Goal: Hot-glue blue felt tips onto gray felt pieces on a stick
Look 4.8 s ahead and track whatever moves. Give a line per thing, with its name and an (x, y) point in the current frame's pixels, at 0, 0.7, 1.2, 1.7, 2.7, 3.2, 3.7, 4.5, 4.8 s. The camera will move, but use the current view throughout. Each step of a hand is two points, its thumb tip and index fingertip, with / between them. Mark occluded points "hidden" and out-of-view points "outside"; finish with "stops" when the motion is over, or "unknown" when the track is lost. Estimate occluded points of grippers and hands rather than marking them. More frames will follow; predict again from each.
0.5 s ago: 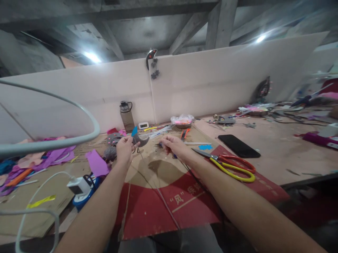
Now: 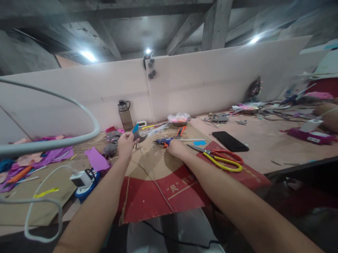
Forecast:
blue hot glue gun: (165, 142) (163, 127) (156, 134) (155, 135) (154, 135) (154, 135) (154, 135) (157, 132) (157, 132)
right hand: (167, 147)/(169, 148) (161, 137)/(160, 131) (155, 141)/(153, 137) (155, 142)/(152, 135) (155, 143)/(153, 136) (155, 142)/(153, 136) (155, 142)/(153, 137) (157, 140)/(156, 136) (157, 139)/(156, 134)

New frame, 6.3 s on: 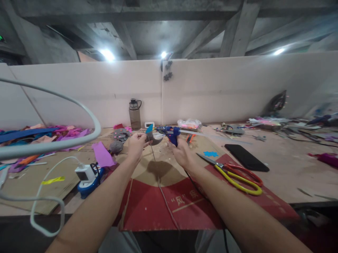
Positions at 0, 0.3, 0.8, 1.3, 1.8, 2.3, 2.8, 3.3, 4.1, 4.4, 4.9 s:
gray felt crescent with blue tip and cord: (150, 136) (150, 135) (148, 135) (155, 135) (158, 136) (160, 137) (160, 137) (163, 137) (160, 142) (160, 145) (165, 143)
blue hot glue gun: (172, 134) (175, 137) (177, 146) (189, 146) (189, 146) (189, 146) (189, 146) hidden hidden hidden hidden
left hand: (148, 134)/(146, 136) (147, 134)/(145, 135) (145, 133)/(144, 134) (152, 135)/(150, 135) (156, 136)/(154, 136) (158, 136)/(155, 137) (158, 136)/(155, 137) (160, 138)/(159, 137) (157, 136)/(158, 137) (160, 138)/(160, 139) (167, 143)/(164, 139)
right hand: (169, 141)/(169, 138) (173, 143)/(174, 142) (178, 144)/(182, 146) (157, 141)/(159, 139) (165, 136)/(164, 136) (166, 134)/(165, 135) (166, 134)/(164, 135) (168, 133)/(166, 135) (165, 137)/(164, 139) stops

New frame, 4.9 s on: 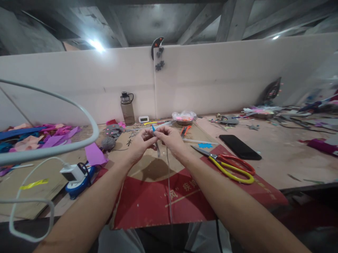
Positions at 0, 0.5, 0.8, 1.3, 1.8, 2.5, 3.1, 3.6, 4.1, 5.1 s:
gray felt crescent with blue tip and cord: (156, 138) (153, 137) (153, 138) (150, 135) (139, 131) (140, 131) (138, 133) (141, 132) stops
blue hot glue gun: hidden hidden hidden hidden (170, 141) (171, 127) (169, 122) (159, 128) (156, 131) (157, 131)
left hand: (158, 138)/(156, 134) (155, 136)/(155, 136) (155, 137)/(155, 136) (150, 132)/(148, 132) (136, 128)/(133, 129) (135, 128)/(133, 129) (134, 130)/(131, 130) (139, 131)/(137, 132) stops
right hand: (155, 132)/(155, 134) (156, 134)/(153, 136) (156, 135)/(154, 136) (156, 136)/(154, 137) (168, 138)/(173, 146) (171, 134)/(171, 133) (166, 131)/(166, 126) (159, 136)/(157, 132) stops

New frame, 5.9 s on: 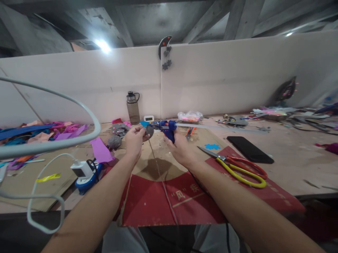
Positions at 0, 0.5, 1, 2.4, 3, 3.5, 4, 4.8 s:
gray felt crescent with blue tip and cord: (149, 130) (149, 129) (148, 129) (150, 128) (156, 132) (158, 133) (160, 133) (161, 135)
blue hot glue gun: (168, 129) (168, 129) (169, 128) (174, 138) hidden hidden hidden hidden
left hand: (147, 128)/(145, 128) (146, 128)/(145, 128) (146, 128)/(145, 127) (149, 129)/(148, 128) (154, 131)/(152, 131) (157, 132)/(154, 132) stops
right hand: (166, 136)/(165, 130) (166, 136)/(165, 129) (168, 136)/(166, 127) (176, 135)/(178, 139) (163, 132)/(163, 133) (166, 129)/(165, 131) (166, 130)/(164, 132) (166, 130)/(167, 133)

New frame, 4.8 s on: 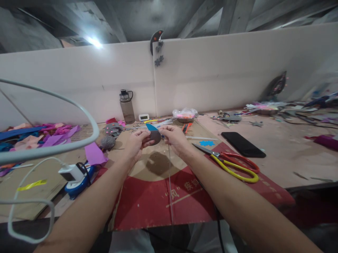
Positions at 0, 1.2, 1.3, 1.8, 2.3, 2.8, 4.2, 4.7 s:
gray felt crescent with blue tip and cord: (154, 134) (155, 136) (155, 135) (154, 135) (157, 132) (156, 134) (139, 132) (139, 131)
blue hot glue gun: hidden hidden hidden hidden hidden hidden (171, 138) (173, 122)
left hand: (151, 132)/(149, 133) (151, 130)/(152, 131) (151, 131)/(151, 131) (153, 131)/(151, 132) (159, 135)/(159, 129) (154, 131)/(155, 131) (135, 125)/(134, 126) (136, 126)/(135, 126)
right hand: (159, 129)/(160, 132) (158, 132)/(160, 133) (158, 132)/(161, 133) (155, 133)/(157, 134) (157, 131)/(158, 133) (155, 131)/(157, 133) (171, 143)/(176, 142) (172, 133)/(171, 126)

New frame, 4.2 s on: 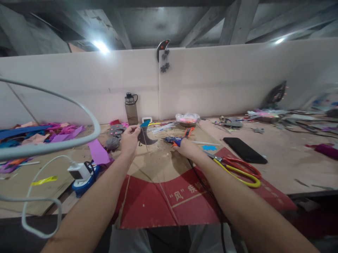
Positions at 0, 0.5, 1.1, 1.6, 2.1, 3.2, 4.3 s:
blue hot glue gun: (174, 141) (178, 126) (169, 128) (166, 130) (166, 131) (168, 129) (173, 141)
left hand: (141, 127)/(140, 128) (142, 128)/(141, 128) (142, 128)/(142, 128) (144, 128)/(144, 129) (144, 128)/(144, 129) (141, 128)/(142, 127) (148, 131)/(151, 131)
right hand: (175, 146)/(179, 145) (176, 136)/(176, 130) (166, 136)/(165, 134) (164, 138)/(162, 133) (164, 138)/(162, 132) (165, 137)/(164, 131) (172, 142)/(179, 145)

